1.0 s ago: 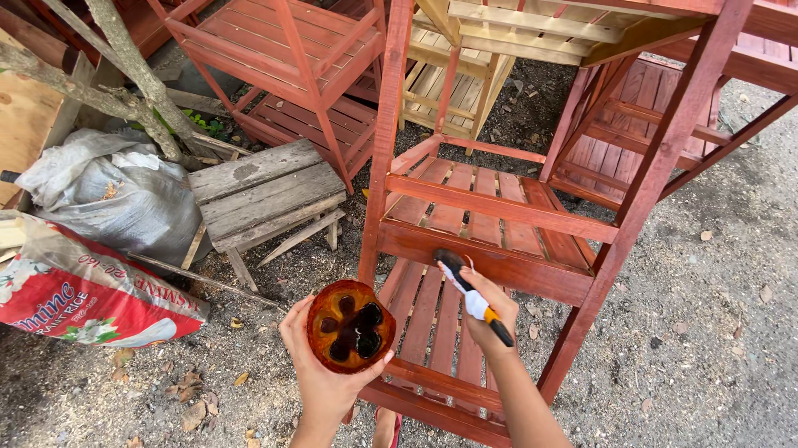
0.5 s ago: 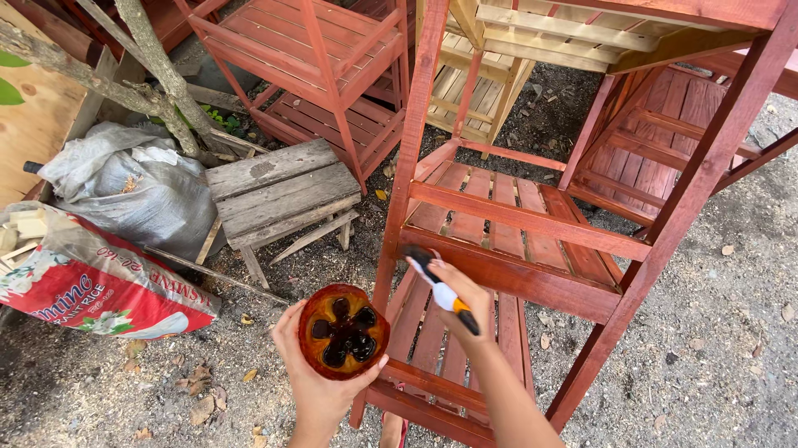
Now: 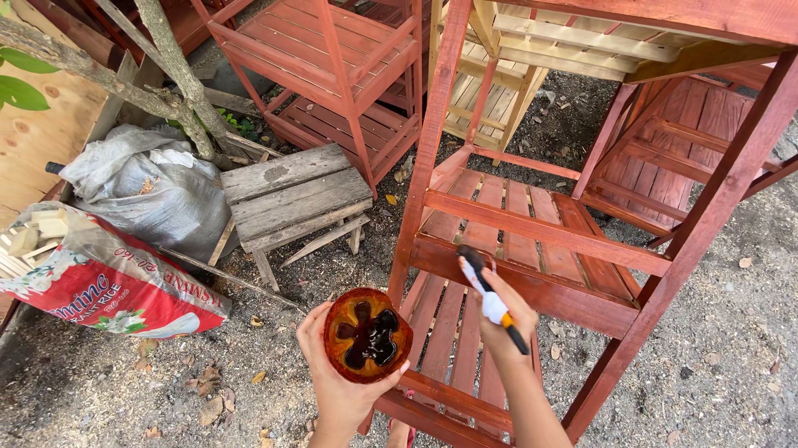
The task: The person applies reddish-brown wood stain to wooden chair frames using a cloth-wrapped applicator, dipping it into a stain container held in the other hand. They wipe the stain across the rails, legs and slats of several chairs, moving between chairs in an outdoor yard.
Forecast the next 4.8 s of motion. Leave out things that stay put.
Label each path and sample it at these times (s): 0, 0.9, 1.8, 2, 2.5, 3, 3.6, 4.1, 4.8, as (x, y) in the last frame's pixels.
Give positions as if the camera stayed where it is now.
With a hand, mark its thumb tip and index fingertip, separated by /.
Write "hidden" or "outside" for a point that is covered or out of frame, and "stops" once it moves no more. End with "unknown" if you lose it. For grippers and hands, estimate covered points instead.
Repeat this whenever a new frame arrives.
round cut-bottle stain container: (367, 335) (490, 337) (547, 346) (553, 353) (534, 409) outside outside outside outside
cloth-wrapped brush with black and orange handle: (491, 300) (657, 370) (699, 364) (706, 312) (607, 440) (628, 404) outside outside outside
left hand: (405, 361)/(331, 305) (521, 380)/(464, 296) (575, 392)/(523, 302) (586, 403)/(530, 312) outside/(502, 367) outside/(493, 406) outside outside outside
right hand: (479, 290)/(487, 274) (645, 355)/(670, 339) (688, 348)/(697, 326) (702, 306)/(705, 279) (610, 431)/(596, 401) (622, 409)/(618, 376) outside outside outside

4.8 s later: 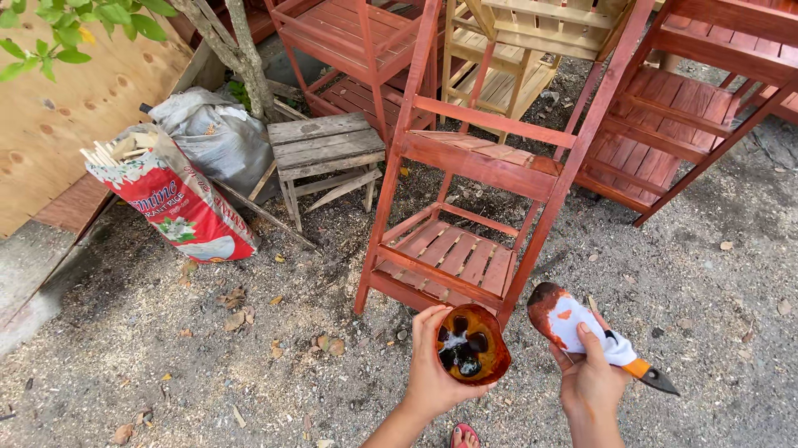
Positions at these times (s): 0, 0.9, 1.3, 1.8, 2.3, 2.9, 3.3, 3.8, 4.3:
round cut-bottle stain container: (471, 345) (363, 255) (326, 224) (332, 226) (337, 221) (335, 219) (334, 210) (322, 212) (329, 209)
cloth-wrapped brush with black and orange handle: (598, 340) (448, 226) (433, 199) (429, 214) (425, 228) (407, 249) (418, 180) (378, 266) (403, 200)
left hand: (490, 384)/(449, 309) (386, 278)/(347, 231) (344, 245)/(311, 203) (346, 247)/(320, 204) (350, 242)/(324, 200) (353, 241)/(324, 196) (353, 231)/(321, 189) (341, 231)/(308, 193) (349, 229)/(314, 188)
right hand: (583, 326)/(596, 308) (446, 197)/(447, 200) (434, 172)/(437, 179) (427, 192)/(431, 200) (419, 210)/(432, 215) (394, 239)/(406, 234) (407, 180)/(405, 162) (379, 272)/(361, 254) (402, 203)/(392, 182)

